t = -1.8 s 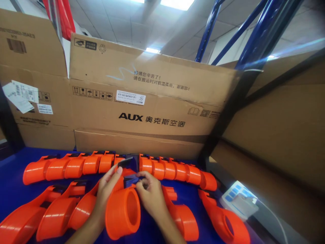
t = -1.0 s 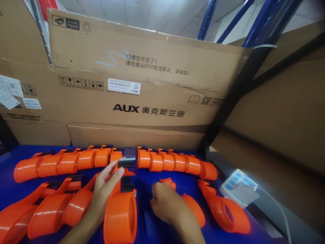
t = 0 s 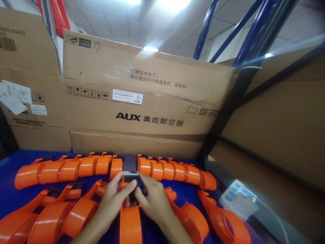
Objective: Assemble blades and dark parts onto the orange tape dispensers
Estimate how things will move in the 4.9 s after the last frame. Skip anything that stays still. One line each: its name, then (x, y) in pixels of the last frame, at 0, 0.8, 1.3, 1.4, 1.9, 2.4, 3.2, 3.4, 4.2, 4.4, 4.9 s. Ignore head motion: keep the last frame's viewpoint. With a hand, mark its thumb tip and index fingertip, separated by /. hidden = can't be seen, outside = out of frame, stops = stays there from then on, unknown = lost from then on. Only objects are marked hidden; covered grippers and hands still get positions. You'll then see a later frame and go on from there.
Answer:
orange tape dispenser: (131, 217) (130, 216) (129, 213) (128, 213) (131, 217) (129, 216) (122, 220) (124, 219) (128, 222) stops
dark blue plastic side clip: (138, 184) (138, 184) (135, 180) (134, 181) hidden hidden (149, 175) (147, 182) hidden hidden hidden
left hand: (135, 179)/(133, 175) (135, 181)/(133, 175) (131, 176)/(130, 174) (131, 175)/(130, 173) (133, 177)/(132, 176) (133, 177)/(130, 175) (129, 174)/(129, 176) (130, 175)/(130, 176) (133, 178)/(131, 178) (132, 177)/(131, 178) (129, 175)/(129, 178)
right hand: (137, 186)/(134, 172) (137, 187)/(132, 177) (138, 189)/(133, 170) (139, 189)/(132, 170) (139, 193)/(133, 176) (137, 187)/(133, 175) (149, 175)/(145, 180) (145, 182)/(141, 182) (142, 180)/(137, 177) (140, 184)/(133, 173) (137, 186)/(132, 176)

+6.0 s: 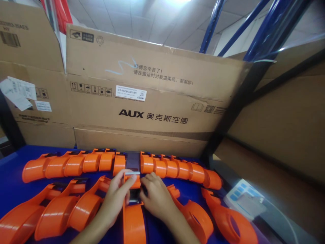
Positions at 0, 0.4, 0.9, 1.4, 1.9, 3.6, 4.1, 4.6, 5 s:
orange tape dispenser: (134, 218) (132, 218) (134, 216) (124, 213) (113, 214) (88, 208) stops
orange tape dispenser: (85, 209) (85, 209) (85, 209) (85, 209) (85, 209) (85, 209) (85, 209) (85, 209) (62, 214)
orange tape dispenser: (21, 220) (21, 220) (21, 220) (21, 220) (21, 220) hidden hidden outside outside
metal blade strip: (132, 173) (135, 175) (141, 173) (147, 169) hidden (126, 198) stops
black blade cover: hidden hidden hidden hidden hidden (76, 182) (76, 182) (76, 182) (101, 172)
left hand: (135, 175)/(134, 175) (137, 176)/(135, 174) (139, 179)/(137, 172) (130, 171)/(130, 165) (122, 168)/(126, 166) unknown
right hand: (144, 188)/(140, 189) (145, 176)/(140, 175) (143, 174)/(141, 174) (151, 168)/(150, 171) (131, 198)/(129, 201) (145, 171)/(140, 168) (144, 172)/(138, 173) stops

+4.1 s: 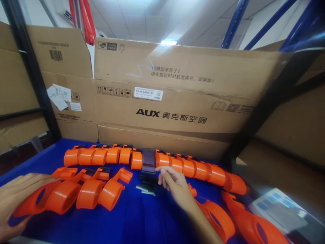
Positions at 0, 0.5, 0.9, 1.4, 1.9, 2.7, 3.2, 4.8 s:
orange tape dispenser: (90, 192) (90, 192) (96, 193) (141, 177) (166, 188) (148, 196) (154, 199) hidden
black blade cover: (104, 170) (104, 170) (124, 164) (149, 155) (160, 157) (152, 166) (151, 168) hidden
dark blue plastic side clip: hidden hidden hidden hidden (169, 159) (158, 176) (158, 177) hidden
right hand: (161, 168)/(155, 169) (161, 168)/(155, 170) (161, 170)/(155, 171) (164, 167)/(158, 159) (164, 166)/(163, 165) (157, 182)/(156, 186) (159, 185)/(161, 188) (160, 194)/(155, 194)

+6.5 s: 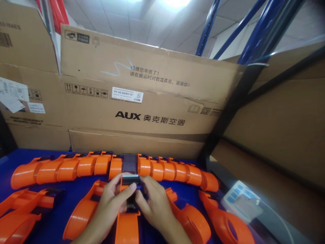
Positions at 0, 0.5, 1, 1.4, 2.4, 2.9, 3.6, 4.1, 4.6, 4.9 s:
black blade cover: (131, 180) (128, 177) (128, 176) (127, 178) (128, 182) (127, 180) (128, 180) (139, 180) (136, 194) hidden
dark blue plastic side clip: (139, 186) (137, 183) (136, 181) (136, 182) (147, 182) (144, 190) hidden hidden hidden hidden
left hand: (136, 182)/(134, 178) (134, 180)/(132, 179) (132, 174)/(132, 173) (133, 179)/(132, 179) (133, 181)/(132, 180) (134, 181)/(131, 179) (132, 177)/(132, 180) (124, 171)/(125, 183) (129, 176)/(129, 183) (128, 175)/(127, 183)
right hand: (139, 188)/(135, 181) (137, 187)/(134, 176) (140, 189)/(135, 170) (141, 191)/(134, 173) (147, 179)/(141, 185) (143, 190)/(141, 193) (137, 185)/(132, 175) (141, 182)/(139, 176) (133, 197)/(131, 193) (136, 188)/(134, 188)

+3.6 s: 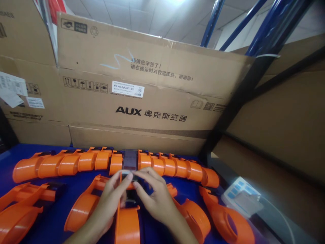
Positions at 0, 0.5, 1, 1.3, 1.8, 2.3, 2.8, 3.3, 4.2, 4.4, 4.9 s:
orange tape dispenser: (82, 209) (82, 209) (82, 209) (82, 209) (82, 209) (82, 209) (82, 209) (82, 209) (82, 193) (58, 216) (58, 216)
orange tape dispenser: (127, 219) (123, 216) (125, 218) (124, 218) (125, 221) (115, 214) (119, 216) (124, 208) (107, 206) (97, 210) (89, 215)
orange tape dispenser: (17, 220) (17, 220) (17, 220) (17, 220) (17, 220) (17, 220) (17, 220) (17, 220) (17, 220) (14, 219) (8, 217)
black blade cover: (128, 176) (139, 176) (136, 190) hidden hidden hidden hidden hidden hidden hidden hidden
metal blade strip: hidden (124, 169) (127, 171) (127, 171) (133, 176) (145, 169) (135, 186) (135, 185) stops
left hand: (132, 173)/(132, 176) (124, 167)/(126, 179) (129, 172)/(129, 178) (129, 171)/(127, 179) (133, 176)/(132, 177) (121, 165)/(121, 173) (125, 169)/(124, 173) unknown
right hand: (138, 181)/(132, 171) (141, 177)/(139, 172) (134, 193)/(132, 188) (136, 184)/(134, 184) (136, 176)/(135, 177) (147, 169)/(146, 171) (144, 188)/(137, 185) (127, 241)/(122, 185) (109, 212)/(108, 188) (100, 219)/(103, 191) (95, 224)/(101, 194)

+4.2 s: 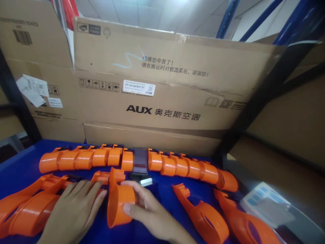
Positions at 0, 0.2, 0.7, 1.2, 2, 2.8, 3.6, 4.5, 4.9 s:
orange tape dispenser: (99, 186) (61, 204) stops
orange tape dispenser: (121, 201) (111, 204) (105, 208) (80, 205) stops
orange tape dispenser: (34, 212) (35, 209) (39, 202) (84, 196) (163, 185) (152, 204) (141, 207) (144, 210) (138, 209)
black blade cover: hidden hidden (74, 175) hidden hidden (153, 164) (142, 166) (141, 164) (137, 160)
left hand: (96, 197)/(103, 191) (80, 198)/(86, 181) (68, 202)/(73, 187) unknown
right hand: (124, 207)/(121, 184) (115, 212)/(116, 187) (111, 217)/(114, 189) (126, 190)/(120, 181) (172, 158)/(168, 155) (154, 164)/(149, 160) (144, 180)/(148, 185) (148, 180)/(149, 185) (140, 183)/(141, 179)

